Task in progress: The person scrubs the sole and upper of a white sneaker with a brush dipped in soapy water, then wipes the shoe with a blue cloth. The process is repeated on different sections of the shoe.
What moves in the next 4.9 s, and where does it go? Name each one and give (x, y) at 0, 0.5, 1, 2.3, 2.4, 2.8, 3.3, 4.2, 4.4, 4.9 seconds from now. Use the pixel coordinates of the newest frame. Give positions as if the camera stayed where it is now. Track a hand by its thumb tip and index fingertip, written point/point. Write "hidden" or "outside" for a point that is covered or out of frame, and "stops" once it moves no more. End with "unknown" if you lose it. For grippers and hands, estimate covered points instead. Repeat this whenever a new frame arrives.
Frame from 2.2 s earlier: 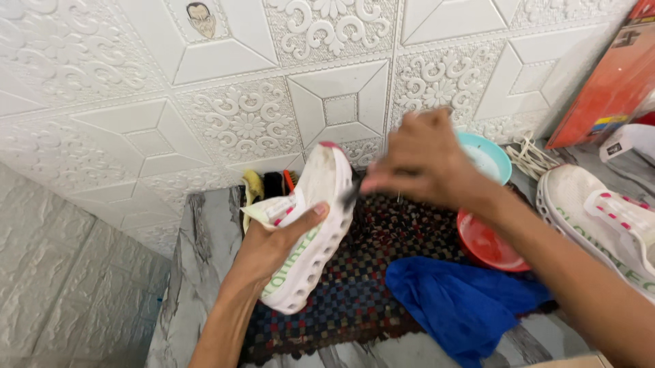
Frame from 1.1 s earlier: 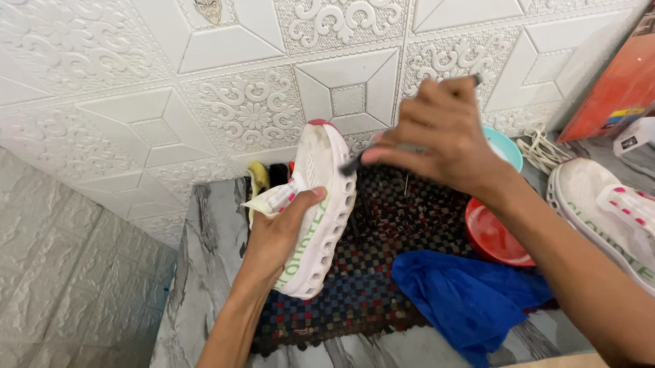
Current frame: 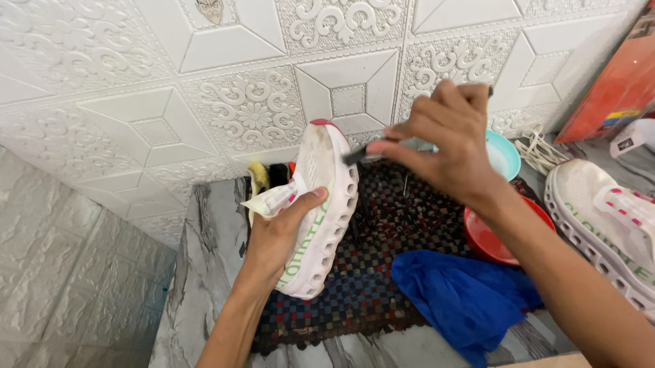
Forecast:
black scrubbing brush: (411, 132) (420, 151) (498, 159) (488, 190) (449, 183) (403, 181) (402, 184) (406, 160) (410, 154) (411, 150)
left hand: (326, 197)/(324, 176) (324, 201)/(327, 183) (318, 200)/(317, 181) (329, 204)/(332, 194) (332, 204)/(334, 194) (332, 209)/(336, 196) (332, 209)/(332, 205) (325, 203)/(326, 201) (331, 201)/(332, 205) (333, 217)/(328, 226)
right hand: (370, 155)/(389, 140) (395, 167)/(412, 152) (506, 172)/(493, 159) (491, 201)/(473, 190) (441, 196)/(432, 186) (374, 211)/(383, 203) (372, 210)/(380, 207) (377, 176)/(416, 187) (384, 178)/(409, 179) (384, 169)/(408, 174)

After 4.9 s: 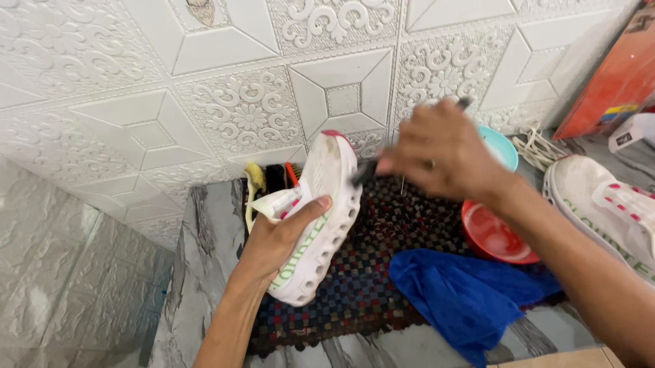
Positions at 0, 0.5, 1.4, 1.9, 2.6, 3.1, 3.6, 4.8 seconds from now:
white sneaker with green lettering: (315, 221) (313, 218) (307, 211) (304, 209) (302, 201) (304, 198) (315, 203) (313, 200)
black scrubbing brush: (404, 146) (379, 176) (379, 165) (378, 192) (508, 153) (545, 210) (433, 187) (365, 191)
left hand: (327, 216)/(323, 224) (323, 192)/(329, 199) (315, 186)/(313, 181) (305, 183)/(301, 175) (299, 188)/(294, 161) (295, 188)/(292, 165) (311, 196)/(316, 174) (312, 196)/(317, 175)
right hand: (377, 165)/(403, 171) (349, 200)/(368, 202) (349, 185)/(362, 182) (348, 208)/(376, 215) (513, 165)/(504, 148) (553, 229)/(544, 210) (405, 210)/(413, 208) (328, 219)/(347, 214)

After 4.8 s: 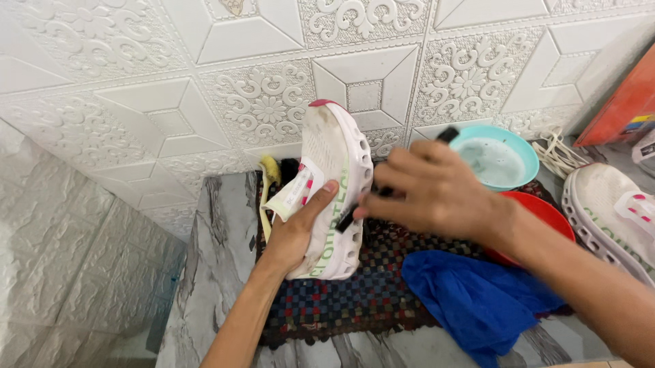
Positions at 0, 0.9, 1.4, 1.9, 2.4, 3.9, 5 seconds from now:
white sneaker with green lettering: (333, 194) (331, 198) (336, 202) (328, 194) (328, 197) (330, 201) (331, 209)
black scrubbing brush: (389, 188) (415, 143) (395, 193) (374, 239) (380, 220) (426, 143) (408, 169)
left hand: (334, 191)/(337, 170) (329, 185)/(341, 176) (336, 193)/(347, 190) (334, 191)/(342, 188) (333, 182)/(336, 177) (327, 188)/(335, 170) (330, 194)/(337, 193)
right hand: (350, 214)/(370, 210) (368, 176)/(398, 168) (361, 229)/(402, 224) (345, 252)/(358, 253) (352, 241)/(369, 245) (384, 162)/(412, 159) (379, 176)/(413, 184)

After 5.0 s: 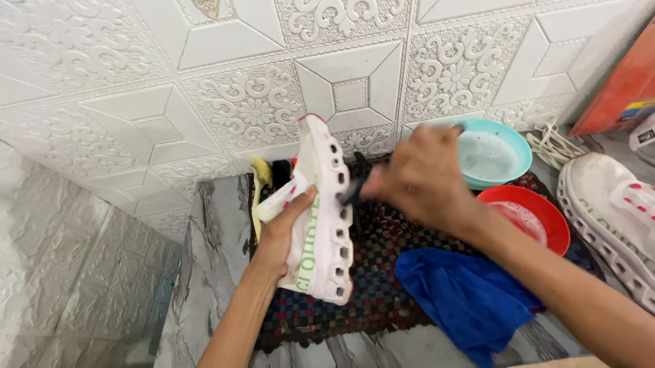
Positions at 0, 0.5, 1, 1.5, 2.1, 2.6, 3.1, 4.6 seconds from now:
white sneaker with green lettering: (318, 211) (317, 208) (321, 204) (320, 198) (324, 202) (326, 200) (316, 204) (310, 201)
black scrubbing brush: (395, 168) (394, 167) (398, 128) (406, 115) (400, 122) (397, 132) (394, 186) (541, 148)
left hand: (317, 196)/(325, 195) (319, 190)/(328, 185) (318, 197)/(325, 173) (322, 199)/(326, 171) (324, 198)/(330, 172) (329, 197)/(337, 180) (315, 194)/(331, 186) (302, 189)/(303, 168)
right hand: (365, 176)/(401, 183) (363, 167)/(400, 185) (355, 163)/(396, 157) (357, 153)/(384, 139) (354, 159)/(390, 153) (355, 164)/(374, 166) (354, 225)/(373, 205) (550, 156)/(546, 149)

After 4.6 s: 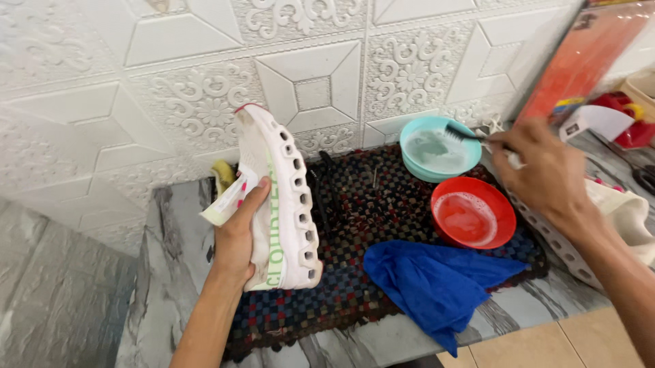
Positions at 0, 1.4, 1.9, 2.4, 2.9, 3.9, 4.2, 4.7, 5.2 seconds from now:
white sneaker with green lettering: (276, 200) (286, 204) (281, 199) (271, 196) (259, 192) (276, 204) (280, 207) (279, 207) (277, 199)
black scrubbing brush: (489, 142) (351, 195) (349, 172) (349, 183) (331, 209) (349, 214) (362, 189) (350, 191) (358, 166)
left hand: (267, 189)/(268, 168) (283, 190)/(289, 178) (278, 186)/(283, 171) (262, 182)/(274, 169) (250, 179)/(250, 169) (273, 190)/(282, 180) (284, 194)/(293, 185) (283, 191)/(291, 183) (271, 189)/(274, 166)
right hand: (497, 149)/(493, 143) (318, 224)/(360, 215) (314, 201)/(333, 197) (316, 211)/(339, 208) (299, 227)/(310, 220) (314, 240)/(334, 234) (330, 208)/(352, 204) (317, 219)/(345, 216) (316, 193)/(335, 181)

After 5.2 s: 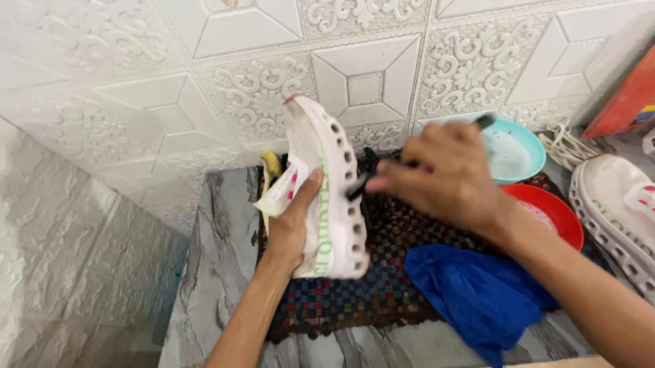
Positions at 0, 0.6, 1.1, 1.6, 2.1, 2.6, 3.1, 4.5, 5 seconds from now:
white sneaker with green lettering: (324, 191) (314, 187) (313, 188) (317, 188) (310, 185) (314, 193) (315, 197) (314, 193) (303, 209)
black scrubbing brush: (411, 164) (393, 181) (394, 180) (399, 181) (392, 199) (401, 196) (403, 189) (396, 209) (396, 209)
blue cloth: (480, 294) (480, 294) (480, 294) (480, 294) (480, 294) (480, 294) (480, 294) (455, 292) (338, 295)
left hand: (320, 181)/(323, 159) (308, 181)/(307, 162) (308, 181)/(307, 160) (314, 174)/(314, 162) (305, 172)/(303, 157) (309, 181)/(316, 171) (314, 187)/(324, 179) (304, 183)/(304, 169) (303, 215)/(302, 200)
right hand: (366, 188)/(386, 178) (343, 204)/(366, 194) (348, 203)/(366, 194) (360, 201)/(376, 196) (353, 221)/(369, 215) (362, 222)/(382, 212) (366, 215)/(383, 207) (444, 278)/(432, 253) (342, 298)/(334, 282)

